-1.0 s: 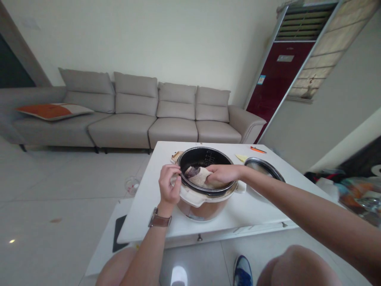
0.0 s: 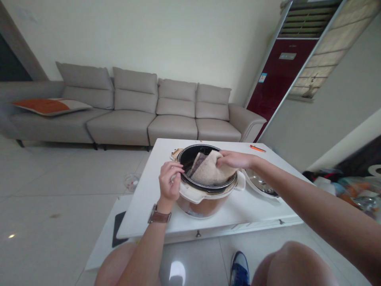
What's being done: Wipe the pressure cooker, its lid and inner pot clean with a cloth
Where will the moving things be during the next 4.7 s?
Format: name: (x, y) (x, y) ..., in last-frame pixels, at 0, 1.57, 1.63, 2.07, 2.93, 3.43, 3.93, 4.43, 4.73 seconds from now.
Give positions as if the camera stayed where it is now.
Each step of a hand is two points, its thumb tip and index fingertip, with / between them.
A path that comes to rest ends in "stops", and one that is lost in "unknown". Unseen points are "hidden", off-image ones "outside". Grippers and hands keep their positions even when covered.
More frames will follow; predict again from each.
beige and purple cloth: (208, 169) (210, 153) (207, 156) (204, 168) (207, 161) (194, 169) (200, 169) (206, 168) (197, 156)
left hand: (180, 173)/(184, 175) (180, 172)/(186, 174) (180, 173)/(186, 174) (182, 169)/(186, 173) (183, 165)/(188, 170) (183, 165)/(187, 170) (182, 165)/(187, 169) stops
right hand: (217, 166)/(213, 167) (210, 149)/(209, 149) (207, 154)/(205, 154) (208, 165)/(202, 165) (216, 157)/(210, 158) (203, 173)/(196, 176) unknown

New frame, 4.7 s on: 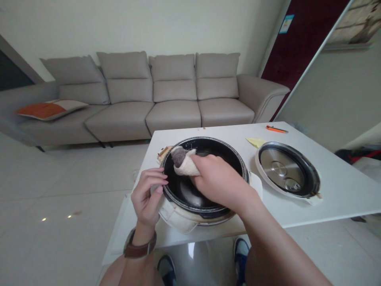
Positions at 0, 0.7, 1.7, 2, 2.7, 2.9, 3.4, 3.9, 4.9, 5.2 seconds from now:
beige and purple cloth: (185, 162) (191, 162) (178, 186) (204, 185) (199, 193) (205, 172) (194, 192) (187, 165) (178, 185) (205, 175)
right hand: (199, 175)/(189, 170) (208, 172)/(195, 166) (194, 196)/(182, 197) (223, 186)/(210, 191) (218, 196)/(204, 203) (224, 170)/(205, 166) (211, 197)/(203, 204) (202, 177)/(192, 174) (195, 196)/(181, 195) (224, 171)/(209, 171)

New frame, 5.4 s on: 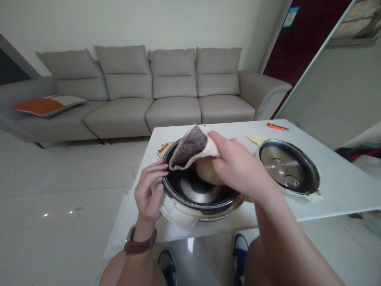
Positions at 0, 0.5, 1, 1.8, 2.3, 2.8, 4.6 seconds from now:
beige and purple cloth: (198, 153) (203, 170) (188, 171) (203, 168) (190, 177) (204, 152) hidden
left hand: (164, 184)/(168, 175) (163, 183)/(168, 177) (157, 185)/(164, 181) (153, 190)/(168, 182) (154, 189)/(166, 181) (155, 188)/(166, 184) (155, 186)/(160, 179)
right hand: (216, 159)/(201, 150) (217, 164)/(204, 161) (202, 176)/(197, 172) (211, 172)/(198, 168) (206, 187)/(191, 184) (216, 147)/(204, 149) unknown

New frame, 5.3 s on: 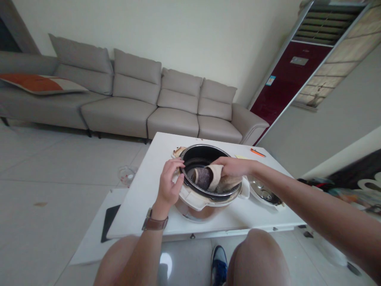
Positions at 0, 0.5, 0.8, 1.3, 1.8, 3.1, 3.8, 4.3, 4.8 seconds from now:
beige and purple cloth: (213, 179) (206, 179) (212, 173) (213, 154) (196, 152) (164, 158) (233, 177) (227, 172) (221, 178)
left hand: (184, 173)/(186, 169) (184, 172)/(185, 169) (184, 172)/(185, 167) (201, 168)/(193, 146) (174, 159)/(161, 146) (157, 151)/(152, 144) (237, 182)/(237, 179) (224, 175)/(225, 172) (217, 180)/(217, 181)
right hand: (219, 179)/(211, 180) (213, 187)/(204, 188) (223, 175)/(210, 170) (231, 150)/(214, 138) (200, 135)/(181, 120) (245, 168)/(241, 172) (264, 173)/(258, 174) (254, 174)/(248, 176) (258, 178)/(252, 180)

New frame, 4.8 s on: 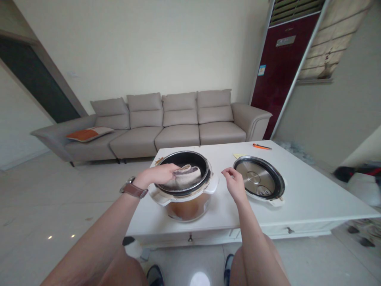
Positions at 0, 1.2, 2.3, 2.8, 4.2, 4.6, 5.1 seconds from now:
beige and purple cloth: (183, 177) (195, 177) (193, 181) (191, 174) hidden (188, 175) (182, 177)
left hand: (177, 179)/(181, 181) (189, 186)/(195, 186) (183, 185)/(187, 191) (181, 176)/(189, 179) unknown
right hand: (224, 172)/(222, 175) (214, 172)/(213, 174) (213, 171)/(212, 173) (211, 171)/(215, 174) (213, 172)/(215, 175) stops

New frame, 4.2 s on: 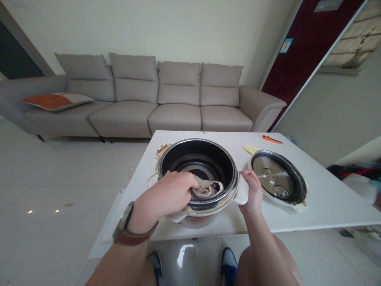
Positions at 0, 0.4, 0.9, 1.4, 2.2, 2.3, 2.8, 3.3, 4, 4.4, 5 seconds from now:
beige and purple cloth: hidden (215, 178) (204, 179) (215, 187) (222, 181) (218, 185) (212, 177) (205, 185) (206, 190) (220, 181) (203, 181)

